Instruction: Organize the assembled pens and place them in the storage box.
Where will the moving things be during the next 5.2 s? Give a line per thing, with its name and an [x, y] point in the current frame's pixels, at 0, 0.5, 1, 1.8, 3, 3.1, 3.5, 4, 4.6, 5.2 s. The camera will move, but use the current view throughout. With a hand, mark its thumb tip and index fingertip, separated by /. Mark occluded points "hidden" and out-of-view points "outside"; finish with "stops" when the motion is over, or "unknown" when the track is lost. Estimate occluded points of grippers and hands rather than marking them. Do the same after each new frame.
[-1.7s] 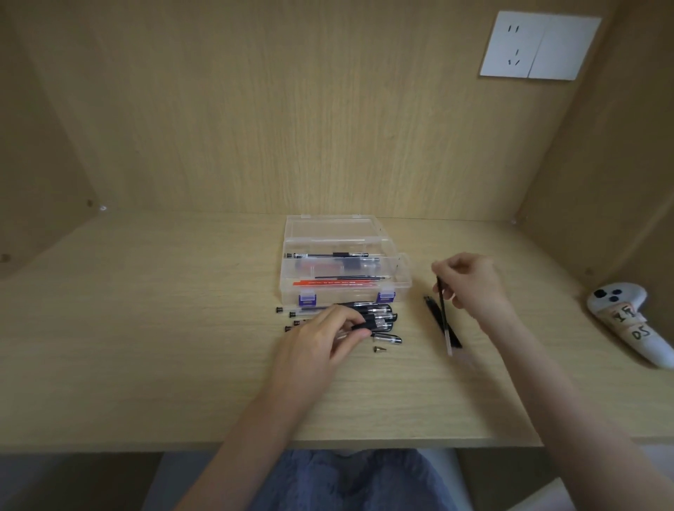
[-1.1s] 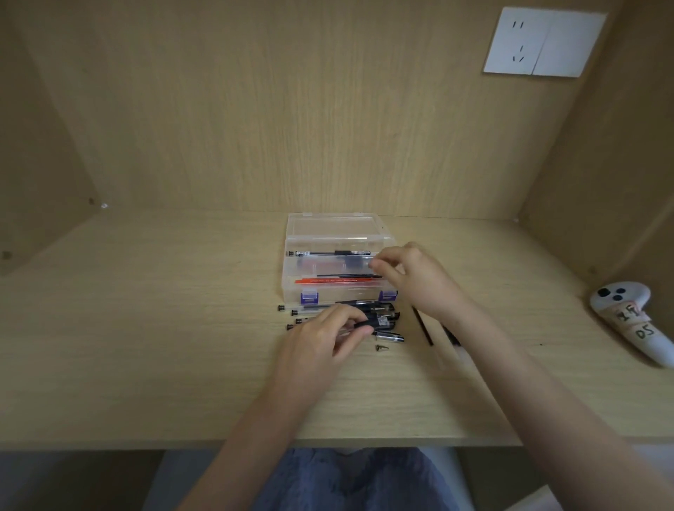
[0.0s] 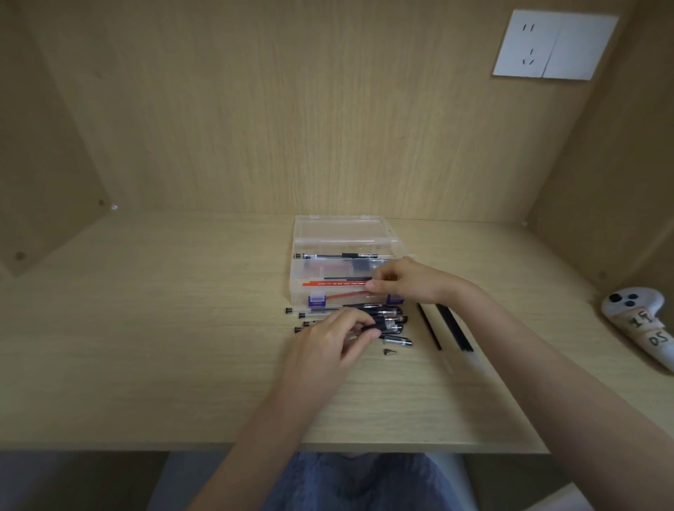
clear gel pen with black grip: [353, 330] [340, 316] [342, 315] [343, 317] [342, 321] [341, 322] [343, 324] [346, 327] stops
red ink refill: [358, 293] [399, 268] [411, 273] [410, 282] [356, 317] [355, 318] [354, 321] [350, 327] stops
small metal pen tip: [390, 352] [390, 352] [390, 352] [390, 352] [387, 353] [385, 353] [410, 306] [385, 319] [383, 326] [391, 321]
left hand: [379, 332]/[372, 326] [360, 313]/[355, 307] [361, 313]/[354, 307] [362, 316]/[356, 308] [359, 317]/[360, 310] [360, 318]/[360, 310] [365, 320]/[366, 309] [370, 328]/[370, 314] [370, 336]/[369, 315] [379, 325]/[371, 306]
right hand: [362, 285]/[375, 298] [427, 238]/[418, 241] [447, 247]/[433, 252] [447, 258]/[435, 263] [385, 358]/[382, 352] [383, 354]/[383, 350] [403, 312]/[407, 303] [383, 318]/[385, 314] [384, 323]/[381, 326] [391, 319]/[388, 322]

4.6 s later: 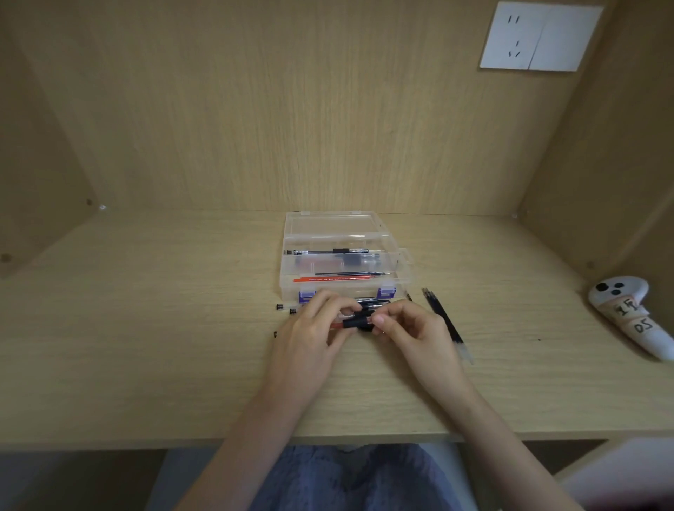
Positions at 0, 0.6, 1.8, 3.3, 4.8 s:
clear gel pen with black grip: [335, 325] [336, 323] [330, 320] [320, 241] [332, 251]
small metal pen tip: [372, 319] [379, 315] [379, 307] hidden hidden
clear pen cap with black clip: hidden hidden [390, 313] [357, 233] hidden
left hand: [359, 330]/[358, 309] [368, 319]/[361, 300] [353, 320]/[350, 307] [327, 242]/[334, 232] [355, 326]/[364, 312]
right hand: [373, 316]/[370, 320] [381, 313]/[378, 316] [400, 310]/[392, 309] [387, 312]/[379, 317] [379, 328]/[377, 311]

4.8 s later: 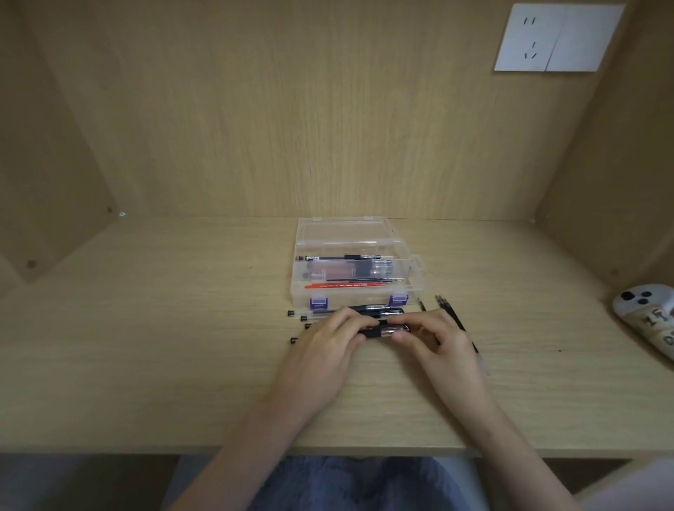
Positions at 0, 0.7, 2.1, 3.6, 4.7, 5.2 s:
clear gel pen with black grip and red ink: [348, 335] [344, 345] [327, 343] [335, 349] [342, 340] [342, 343]
small metal pen tip: hidden hidden [370, 331] [381, 344] [387, 337] [388, 336]
left hand: [367, 334]/[376, 320] [387, 340]/[383, 329] [381, 339]/[373, 313] [387, 355]/[378, 340] [380, 342]/[374, 329] [383, 346]/[375, 322]
right hand: [391, 336]/[388, 319] [388, 341]/[385, 330] [391, 337]/[391, 322] [381, 347]/[385, 345] [386, 346]/[383, 332] [388, 343]/[383, 331]

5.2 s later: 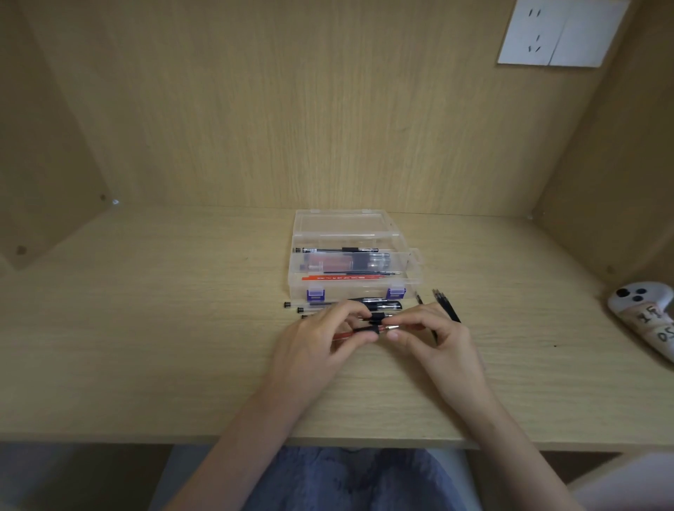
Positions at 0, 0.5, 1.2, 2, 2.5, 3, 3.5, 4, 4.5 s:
clear gel pen with black grip and red ink: [339, 335] [337, 334] [334, 324] stops
small metal pen tip: [385, 329] [386, 329] hidden hidden [390, 342] stops
red ink refill: [342, 335] [343, 333] [384, 313] [406, 296] [407, 293] [411, 296] [454, 284] [443, 325] [443, 325]
left hand: [380, 338]/[373, 315] [376, 337]/[369, 326] [365, 322]/[360, 314] [359, 317]/[353, 310] [357, 317]/[353, 308] [360, 318]/[356, 311] stops
right hand: [385, 336]/[381, 323] [384, 331]/[385, 323] [414, 309]/[411, 304] [465, 285]/[452, 287] [381, 348]/[389, 342] [401, 315]/[395, 307] [454, 271]/[450, 282] [436, 277]/[439, 288] [351, 267]/[369, 286]

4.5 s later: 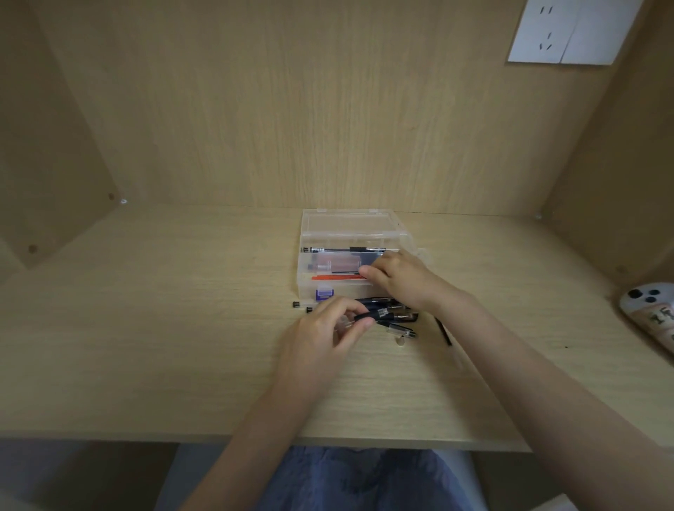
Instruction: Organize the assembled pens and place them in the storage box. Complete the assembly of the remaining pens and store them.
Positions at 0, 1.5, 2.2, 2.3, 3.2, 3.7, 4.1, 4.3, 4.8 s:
small metal pen tip: [400, 340] [400, 340] [400, 340] [400, 340] [405, 334] [406, 308] [399, 301] [392, 306] [384, 322]
red ink refill: [350, 277] [406, 259] [418, 277] [418, 277] [350, 316] [347, 319] [346, 321] stops
right hand: [360, 267]/[378, 286] [431, 240]/[419, 240] [444, 254]/[431, 262] [444, 254]/[430, 263] [395, 346]/[395, 332] [405, 313]/[407, 306] [394, 306]/[394, 297] [388, 311]/[387, 303] [387, 318]/[385, 324]

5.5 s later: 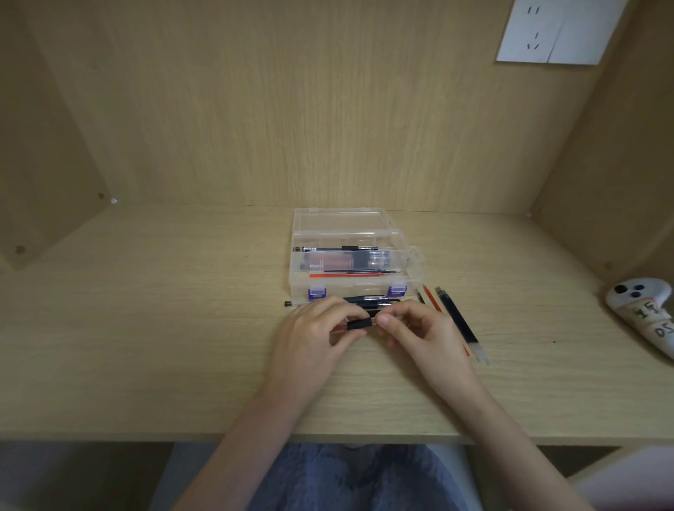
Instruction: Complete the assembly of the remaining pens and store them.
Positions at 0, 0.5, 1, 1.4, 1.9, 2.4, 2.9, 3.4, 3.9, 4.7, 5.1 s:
clear gel pen with black grip and red ink: [337, 328] [338, 326] [338, 324] [335, 321] [337, 323] [339, 329] [337, 243] [344, 248] stops
clear pen cap with black clip: hidden hidden [390, 326] [394, 316] [391, 312] [379, 325] [379, 239] hidden hidden hidden hidden
left hand: [369, 330]/[365, 314] [374, 329]/[363, 315] [364, 322]/[365, 310] [360, 319]/[363, 308] [362, 322]/[365, 310] [362, 327]/[364, 316] [352, 245]/[356, 236] [351, 236]/[356, 235] [374, 325]/[379, 305] [378, 327]/[380, 307] [378, 323]/[377, 315]
right hand: [377, 318]/[375, 318] [383, 317]/[380, 315] [390, 330]/[394, 317] [401, 319]/[397, 316] [406, 307]/[396, 306] [384, 325]/[378, 316] [405, 300]/[400, 277] [403, 306]/[392, 299] [413, 307]/[399, 302] [381, 320]/[382, 309] [381, 323]/[390, 318]

